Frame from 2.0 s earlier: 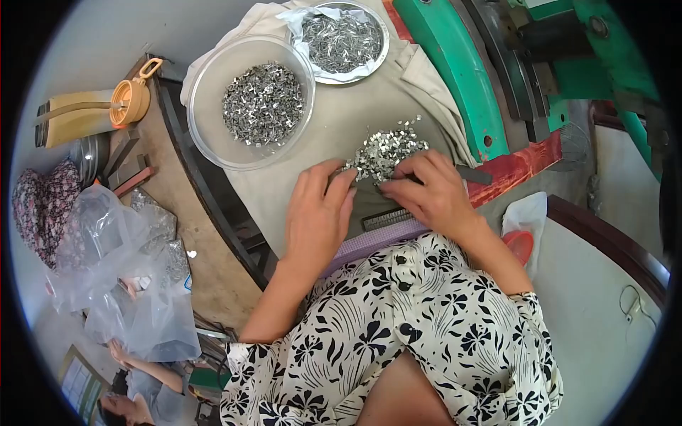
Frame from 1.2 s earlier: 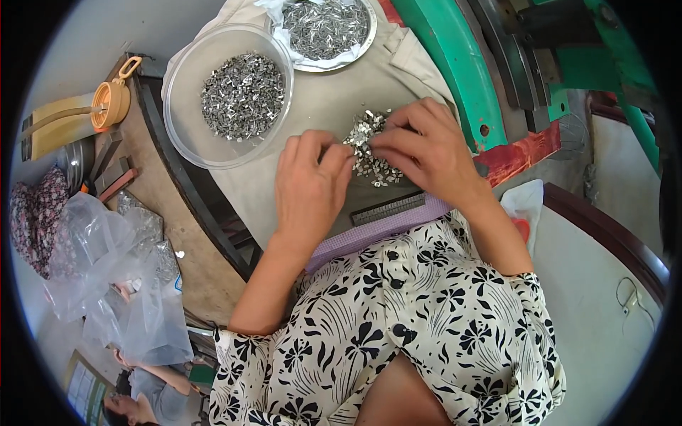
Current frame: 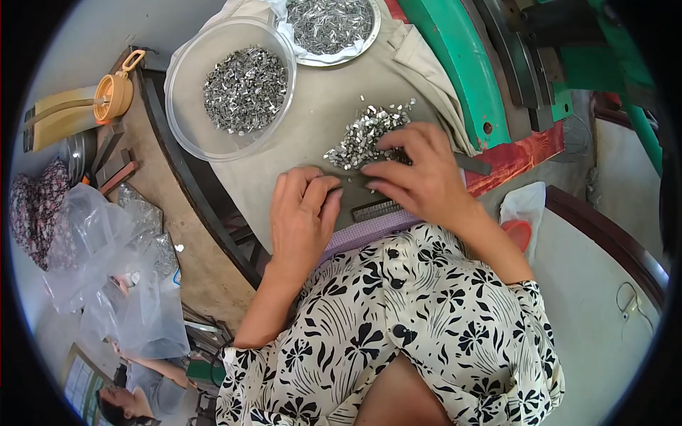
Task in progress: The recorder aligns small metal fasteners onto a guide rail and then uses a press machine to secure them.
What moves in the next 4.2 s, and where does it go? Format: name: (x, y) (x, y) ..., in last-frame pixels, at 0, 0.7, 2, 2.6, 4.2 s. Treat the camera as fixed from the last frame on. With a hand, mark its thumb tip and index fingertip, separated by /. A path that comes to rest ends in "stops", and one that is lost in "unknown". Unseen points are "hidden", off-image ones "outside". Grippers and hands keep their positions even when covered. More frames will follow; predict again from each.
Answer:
left hand: (333, 194)/(331, 182) (347, 185)/(345, 176) (364, 224)/(356, 212) (361, 222)/(360, 211) (356, 225)/(352, 214)
right hand: (380, 183)/(373, 169) (384, 197)/(385, 188) (396, 198)/(396, 191) (401, 193)/(401, 184) (388, 216)/(387, 210)

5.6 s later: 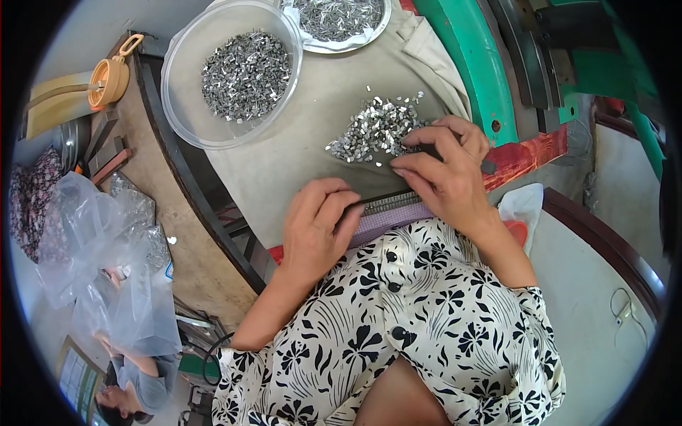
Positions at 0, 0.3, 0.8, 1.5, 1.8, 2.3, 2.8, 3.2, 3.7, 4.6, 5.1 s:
left hand: (357, 210)/(353, 198) (353, 177)/(353, 166) (353, 186)/(350, 179) (338, 195)/(344, 184) (338, 196)/(336, 188) (372, 215)/(370, 208) (375, 217)/(370, 205) (371, 218)/(369, 205) (372, 219)/(369, 201) (374, 212)/(373, 203) (348, 183)/(346, 172)
right hand: (406, 174)/(400, 165) (397, 173)/(391, 164) (397, 192)/(403, 185) (378, 175)/(373, 167) (382, 179)/(381, 172) (401, 198)/(401, 188) (381, 172)/(378, 164) (395, 187)/(394, 180) (401, 179)/(396, 169) (413, 196)/(409, 189) (393, 178)/(392, 172)

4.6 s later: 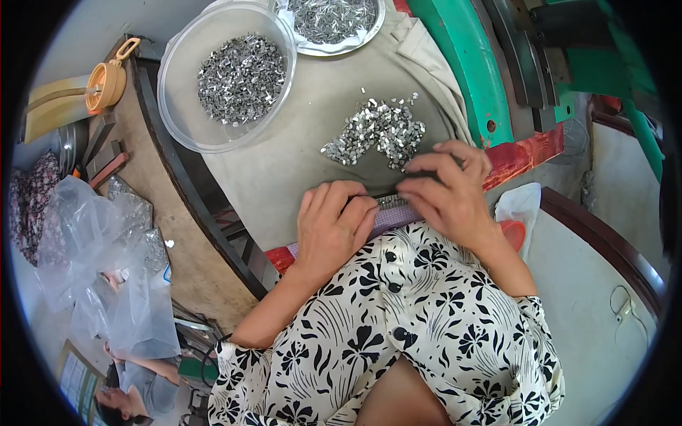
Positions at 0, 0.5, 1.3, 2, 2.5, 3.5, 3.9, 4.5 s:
left hand: (370, 213)/(369, 204) (343, 185)/(342, 174) (357, 185)/(353, 174) (376, 215)/(374, 203) (373, 216)/(378, 203) (364, 220)/(362, 205) (377, 213)/(375, 202) (368, 220)/(362, 199)
right hand: (409, 197)/(405, 190) (388, 180)/(388, 173) (402, 207)/(398, 198) (392, 175)/(395, 169) (410, 211)/(410, 202) (399, 210)/(399, 205) (396, 178)/(390, 173) (396, 206)/(401, 198)

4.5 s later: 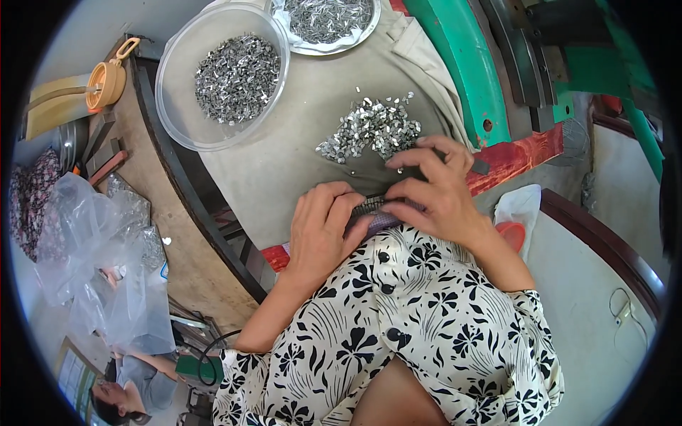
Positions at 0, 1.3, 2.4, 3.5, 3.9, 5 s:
dark slotted metal guide rail: (373, 203) (387, 200) (387, 198) (368, 203) (369, 202) (377, 189)
left hand: (364, 220)/(357, 199) (382, 211)/(381, 199) (373, 215)/(376, 202) (338, 227)/(332, 202) (330, 224)/(328, 206) (346, 206)/(346, 198)
right hand: (391, 206)/(397, 197) (395, 175)/(394, 169) (412, 207)/(413, 198) (410, 213)/(405, 200) (411, 206)/(409, 189) (415, 194)/(415, 185)

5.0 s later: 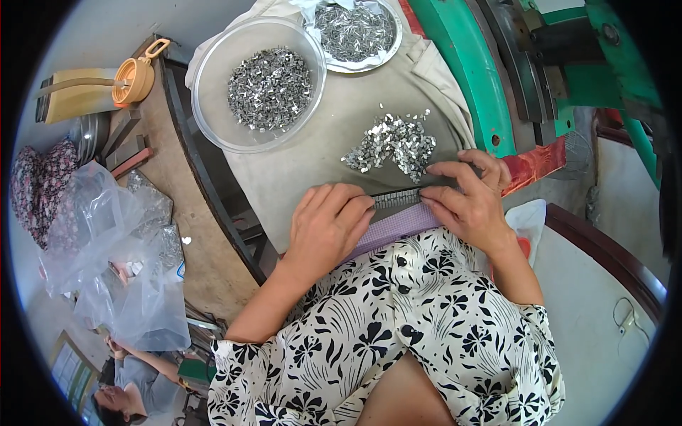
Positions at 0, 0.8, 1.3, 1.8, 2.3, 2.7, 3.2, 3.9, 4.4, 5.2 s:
dark slotted metal guide rail: (394, 198) (381, 202) (373, 210) (372, 212) (374, 211) (374, 210) (379, 208) stops
pinch of thin metal pins: hidden hidden hidden hidden hidden hidden (338, 47) (377, 36) (363, 18) (371, 106)
left hand: (365, 214)/(366, 205) (348, 220)/(349, 200) (348, 228)/(344, 211) (346, 228)/(345, 215) (345, 228)/(345, 215) (344, 228)/(344, 213) (344, 228)/(342, 211) (379, 53)/(366, 23) (353, 26)/(346, 19) (367, 57)/(356, 54)
right hand: (429, 203)/(429, 195) (417, 211)/(413, 195) (422, 146)/(421, 131) (358, 52)/(357, 44) (341, 49)/(336, 44) (343, 47)/(341, 45) (343, 43)/(344, 37) (371, 23)/(361, 28) (360, 15)/(352, 23) (427, 211)/(422, 203)

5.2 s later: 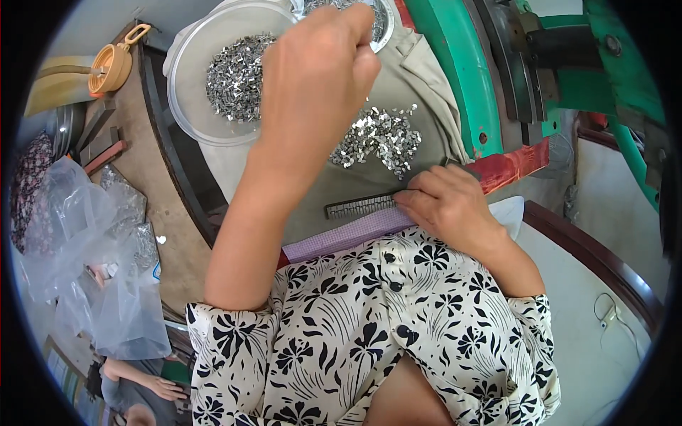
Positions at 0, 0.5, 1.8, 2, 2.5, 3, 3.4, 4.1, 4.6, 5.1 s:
pinch of thin metal pins: (357, 99) (357, 170) (338, 179) (342, 176) (374, 155) (366, 31) (363, 5) hidden hidden hidden
left hand: (357, 48)/(345, 43) (348, 180)/(342, 177) (332, 192)/(325, 187) (336, 189)/(329, 185) (366, 170)/(361, 163) (353, 48)/(353, 41) (352, 21)/(353, 9) (321, 190)/(320, 170) (328, 229)/(324, 210) (325, 227)/(322, 214)
right hand: (410, 208)/(405, 200) (408, 198)/(404, 194) (404, 204)/(405, 193) (404, 207)/(402, 198) (389, 172)/(381, 146) (370, 37)/(360, 32) (369, 2)/(354, 8) (381, 155)/(386, 146) (377, 179)/(382, 172) (384, 171)/(389, 164)

